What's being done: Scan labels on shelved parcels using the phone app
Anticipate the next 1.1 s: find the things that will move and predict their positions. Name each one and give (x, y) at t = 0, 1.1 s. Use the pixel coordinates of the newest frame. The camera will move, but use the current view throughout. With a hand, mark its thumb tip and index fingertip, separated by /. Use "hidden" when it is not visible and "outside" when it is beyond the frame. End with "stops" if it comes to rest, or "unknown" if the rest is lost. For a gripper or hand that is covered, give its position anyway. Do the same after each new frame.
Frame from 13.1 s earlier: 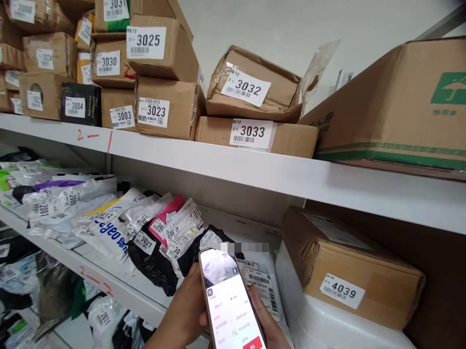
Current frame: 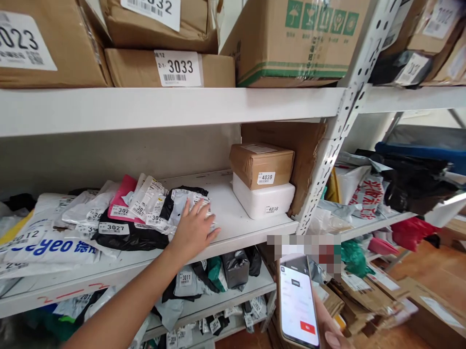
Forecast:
left hand: (218, 235)/(217, 229) (217, 339)/(236, 337)

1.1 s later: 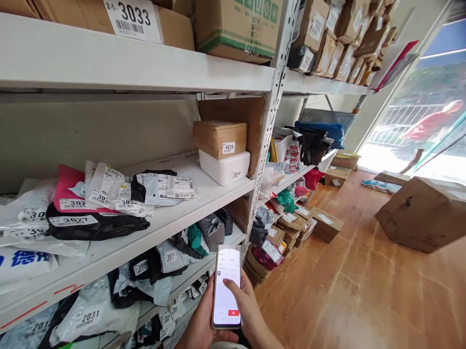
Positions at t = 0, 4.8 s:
small teal green mailer bag: (195, 239) (197, 251)
left hand: (212, 278)/(224, 275) (192, 245)/(191, 245)

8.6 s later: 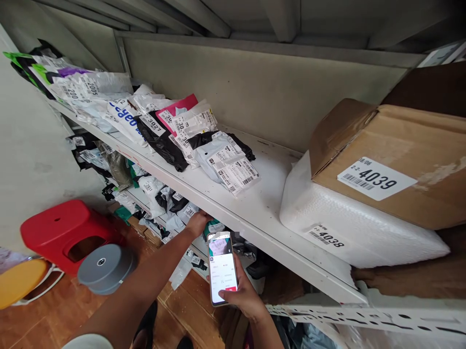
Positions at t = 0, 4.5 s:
right hand: (220, 296)/(227, 251) (227, 305)/(229, 251)

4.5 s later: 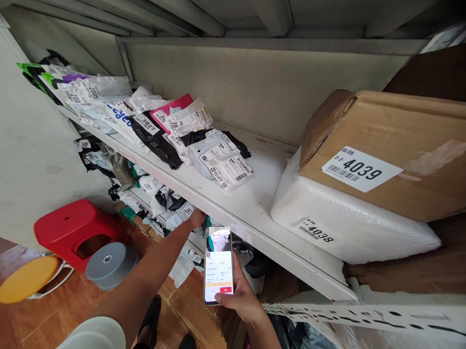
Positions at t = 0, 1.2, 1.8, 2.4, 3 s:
smartphone: (218, 265) (222, 277) (265, 347) outside (243, 281)
right hand: (218, 300)/(225, 248) (227, 318)/(228, 260) outside/(271, 326) outside (262, 291)/(249, 268)

